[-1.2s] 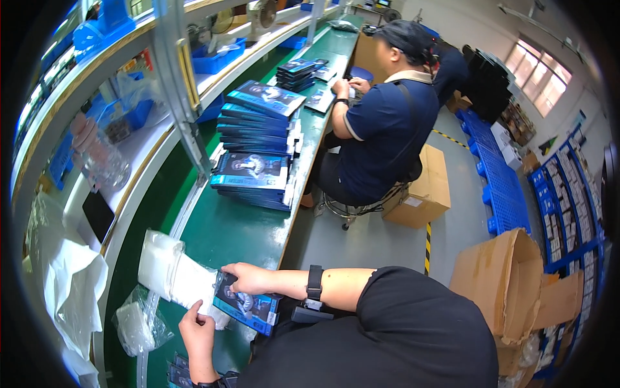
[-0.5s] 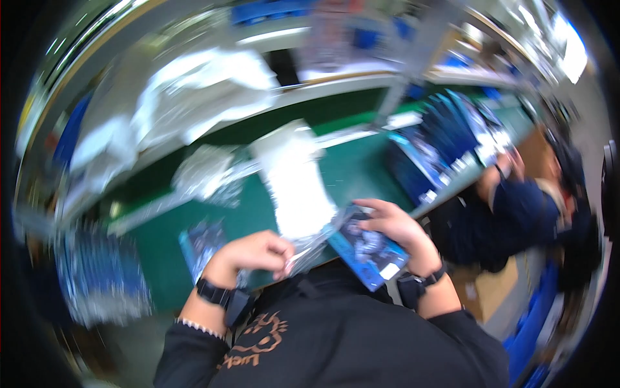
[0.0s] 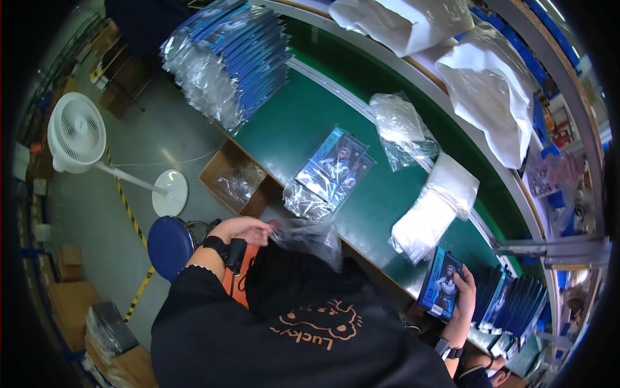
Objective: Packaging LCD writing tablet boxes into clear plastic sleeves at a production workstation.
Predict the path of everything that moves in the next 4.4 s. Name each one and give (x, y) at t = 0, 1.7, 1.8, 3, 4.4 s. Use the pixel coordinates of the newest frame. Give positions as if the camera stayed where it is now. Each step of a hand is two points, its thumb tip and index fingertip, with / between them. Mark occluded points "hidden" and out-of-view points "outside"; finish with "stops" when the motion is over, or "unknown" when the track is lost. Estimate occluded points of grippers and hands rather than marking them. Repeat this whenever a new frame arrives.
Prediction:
blue tablet box: (442, 284) (432, 278) (431, 279) (398, 251) (412, 225)
clear plastic sleeve: (422, 225) (422, 225) (422, 225) (435, 216) (420, 230)
left hand: (265, 225)/(265, 231) (390, 233)/(397, 235) (389, 234)/(397, 235) (412, 213)/(419, 212) (398, 210)/(404, 213)
right hand: (455, 274)/(459, 263) (441, 275)/(441, 266) (440, 277)/(440, 268) (425, 247)/(426, 240) (410, 251)/(432, 221)

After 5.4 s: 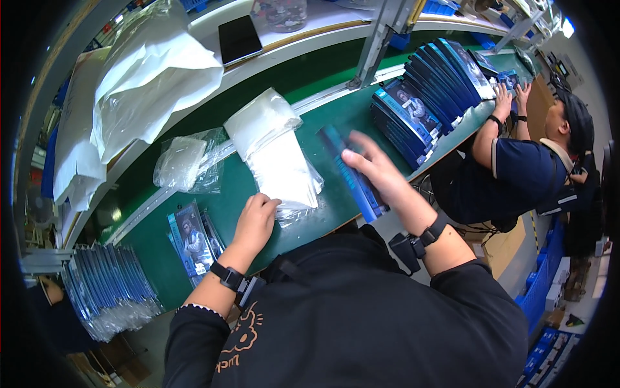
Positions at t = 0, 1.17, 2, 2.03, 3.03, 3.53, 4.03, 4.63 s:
blue tablet box: (353, 175) (310, 218) (316, 223) (315, 223) (286, 206) (321, 215) (192, 236) (195, 245)
clear plastic sleeve: (286, 177) (280, 169) (280, 173) (279, 173) (281, 195) (310, 215) (196, 242) (204, 254)
left hand: (273, 212)/(279, 202) (262, 202)/(265, 196) (266, 195)/(269, 190) (267, 196)/(270, 191) (268, 179)/(282, 176) (272, 202)/(308, 214) (214, 262)/(186, 234) (187, 251)/(186, 242)
right hand: (347, 155)/(349, 143) (308, 201)/(301, 185) (317, 204)/(307, 192) (317, 203)/(307, 190) (304, 238)/(309, 181) (298, 210)/(274, 203) (232, 257)/(221, 232) (194, 248)/(205, 231)

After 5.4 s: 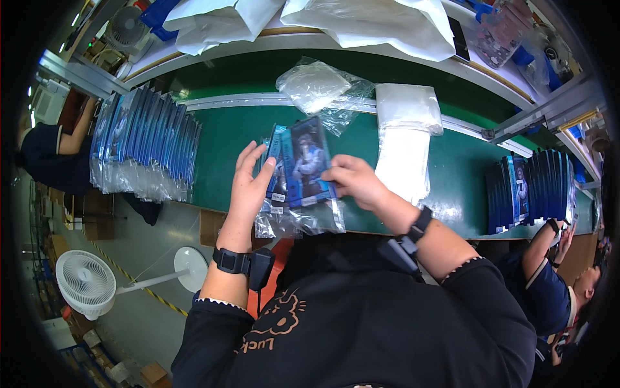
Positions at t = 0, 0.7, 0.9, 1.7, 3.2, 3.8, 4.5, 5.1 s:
blue tablet box: (308, 162) (378, 194) (376, 183) (382, 184) (376, 208) (380, 202) (368, 206) (384, 160)
clear plastic sleeve: (311, 175) (373, 186) (370, 175) (377, 172) (368, 174) (366, 171) (359, 173) (383, 169)
left hand: (274, 163)/(264, 148) (347, 151)/(341, 159) (343, 134)/(339, 138) (367, 148)/(356, 140) (379, 163)/(376, 159) (381, 162)/(376, 159) (365, 179)/(366, 172) (378, 199)/(398, 189)
right hand: (326, 175)/(333, 176) (417, 210)/(397, 199) (412, 211)/(396, 198) (405, 211)/(391, 210) (390, 205)/(390, 194) (392, 201)/(388, 189) (403, 205)/(412, 182) (400, 203)/(438, 144)

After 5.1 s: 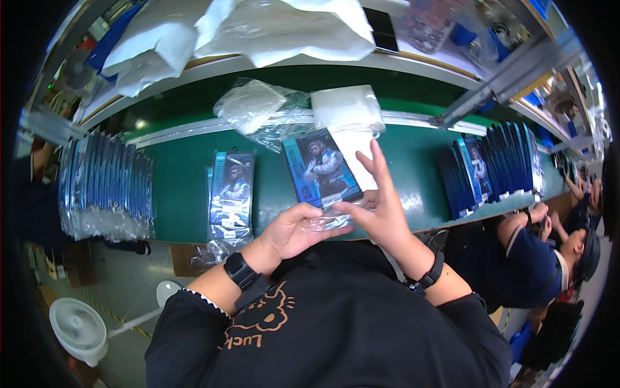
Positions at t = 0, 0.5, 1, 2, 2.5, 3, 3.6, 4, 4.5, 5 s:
blue tablet box: (322, 170) (392, 194) (410, 179) (399, 178) (312, 198) (327, 207) (328, 192) (349, 213) (345, 225) (343, 209)
clear plastic sleeve: (323, 178) (391, 191) (404, 179) (396, 177) (313, 210) (325, 214) (330, 205) (344, 220) (340, 230) (341, 215)
left hand: (320, 210)/(343, 195) (275, 208)/(249, 165) (214, 191)/(173, 180) (268, 193)/(230, 171) (306, 188)/(304, 178) (323, 211)/(323, 189) (320, 195)/(318, 174) (339, 200)/(347, 182) (347, 210)/(358, 195) (334, 206)/(344, 186)
right hand: (345, 210)/(376, 144) (422, 162)/(437, 118) (438, 169)/(455, 129) (425, 155)/(444, 110) (377, 218)/(392, 154) (375, 160)/(381, 140) (371, 192)/(373, 188) (374, 201)/(365, 193) (371, 223)/(352, 219) (379, 208)/(380, 196)

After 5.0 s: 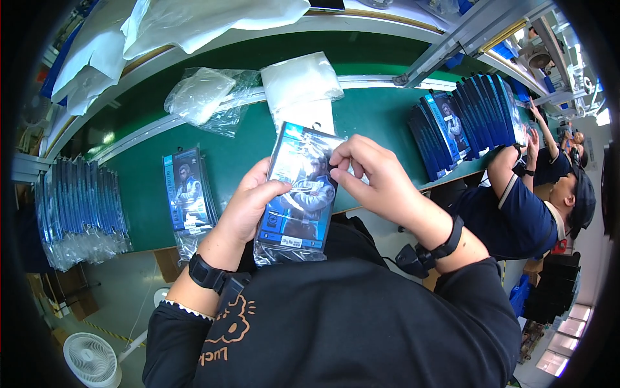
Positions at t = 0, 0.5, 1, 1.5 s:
blue tablet box: (300, 187) (300, 169) (299, 165) (289, 173)
clear plastic sleeve: (298, 194) (304, 183) (302, 174) (295, 182)
left hand: (290, 186)/(299, 161) (287, 172)/(288, 146) (295, 177)/(284, 144) (281, 178)/(275, 153)
right hand: (339, 179)/(338, 166) (323, 160)/(337, 167) (315, 158)/(321, 154) (322, 156)/(320, 159)

